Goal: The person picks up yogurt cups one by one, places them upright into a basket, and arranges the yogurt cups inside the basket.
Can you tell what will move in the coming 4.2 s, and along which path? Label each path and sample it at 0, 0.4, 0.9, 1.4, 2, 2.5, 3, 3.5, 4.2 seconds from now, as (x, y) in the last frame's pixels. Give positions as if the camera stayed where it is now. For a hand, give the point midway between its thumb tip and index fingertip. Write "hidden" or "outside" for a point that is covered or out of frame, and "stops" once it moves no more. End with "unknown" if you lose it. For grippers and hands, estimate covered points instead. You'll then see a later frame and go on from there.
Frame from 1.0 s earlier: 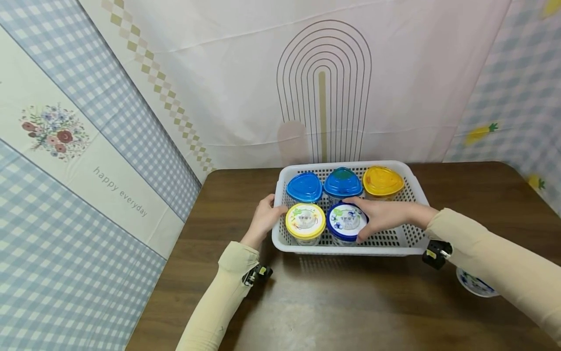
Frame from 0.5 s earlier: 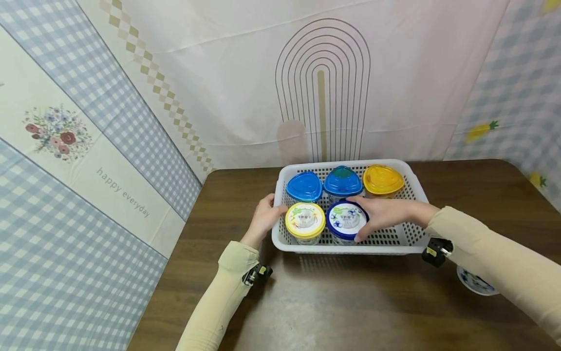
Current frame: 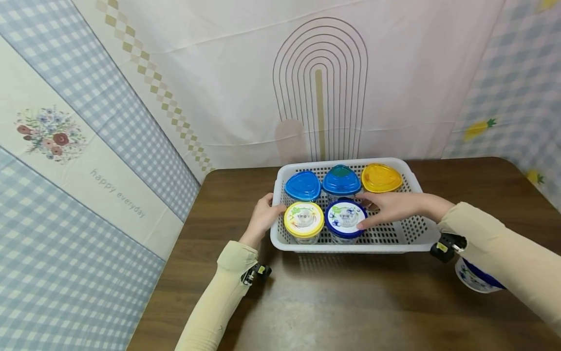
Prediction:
round yogurt cup with dark blue-rimmed white lid: (482, 273) (482, 273) (482, 273) (482, 273) (482, 273) (482, 273) (494, 262) stops
right hand: (357, 210) (371, 201) (404, 185) (449, 178) (475, 210) (489, 236) (492, 247) (492, 252) (494, 254)

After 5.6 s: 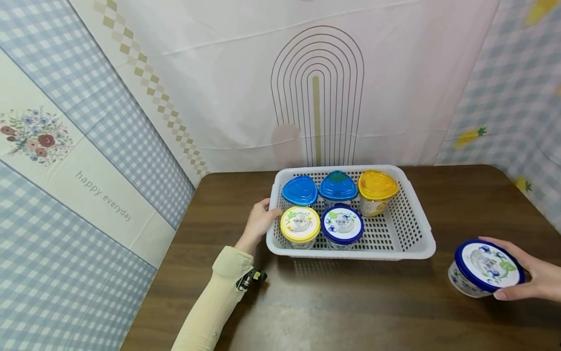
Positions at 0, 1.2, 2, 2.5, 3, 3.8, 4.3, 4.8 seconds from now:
round yogurt cup with dark blue-rimmed white lid: (485, 268) (478, 195) (408, 208) (396, 222) (388, 226) stops
right hand: (486, 255) (484, 191) (411, 204) (396, 218) (390, 223) stops

